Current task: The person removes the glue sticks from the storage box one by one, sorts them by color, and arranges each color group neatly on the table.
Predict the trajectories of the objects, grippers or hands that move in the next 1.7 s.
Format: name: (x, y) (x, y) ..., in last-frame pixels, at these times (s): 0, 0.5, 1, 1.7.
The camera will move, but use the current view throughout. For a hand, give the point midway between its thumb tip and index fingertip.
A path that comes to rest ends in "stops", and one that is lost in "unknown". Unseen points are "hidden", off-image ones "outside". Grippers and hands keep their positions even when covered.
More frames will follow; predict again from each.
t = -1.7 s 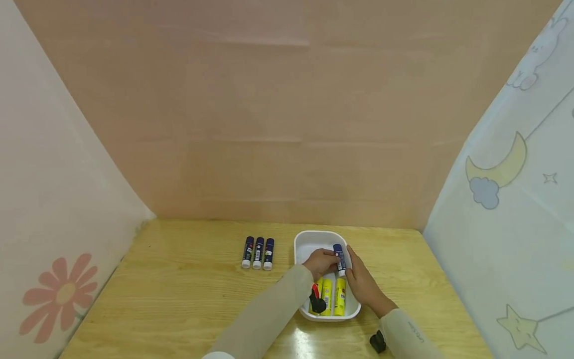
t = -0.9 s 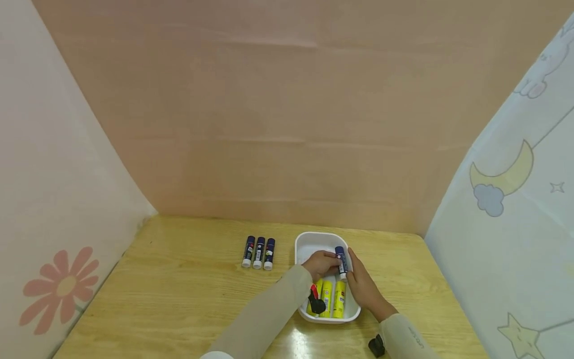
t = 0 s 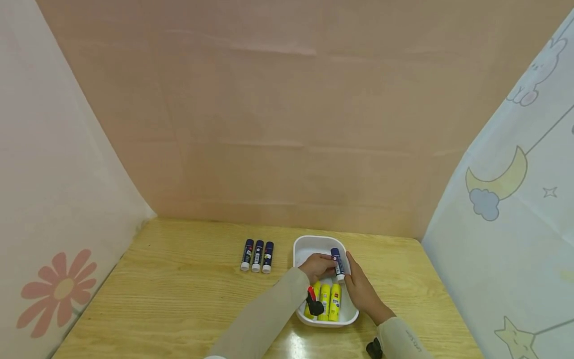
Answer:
dark blue glue stick: (338, 263) (335, 259) (336, 258) (330, 251)
left hand: (343, 266) (340, 263) (341, 261) (335, 254)

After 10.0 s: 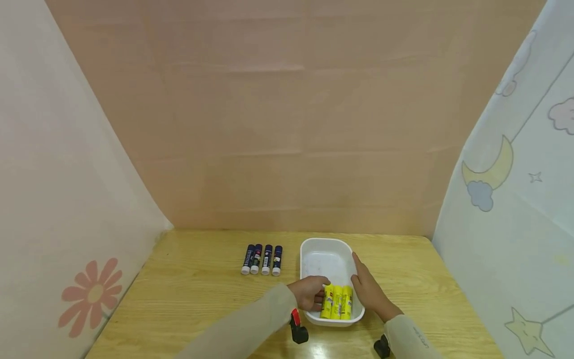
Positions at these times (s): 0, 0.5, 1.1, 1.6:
yellow glue stick: (327, 301) (329, 299) (332, 295) (335, 290)

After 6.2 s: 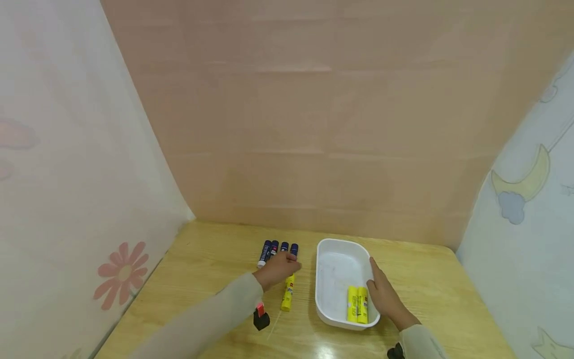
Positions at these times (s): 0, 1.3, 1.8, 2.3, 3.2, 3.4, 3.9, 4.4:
left hand: (304, 267) (349, 285) (347, 289) (350, 292) (355, 302) stops

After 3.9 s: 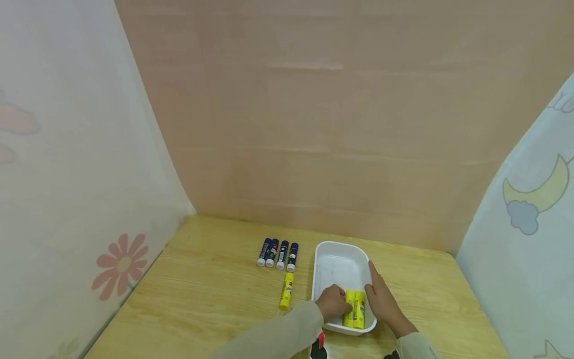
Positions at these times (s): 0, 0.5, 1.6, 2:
yellow glue stick: (350, 309) (351, 308) (357, 295) (341, 269)
left hand: (355, 308) (355, 307) (361, 292) (344, 267)

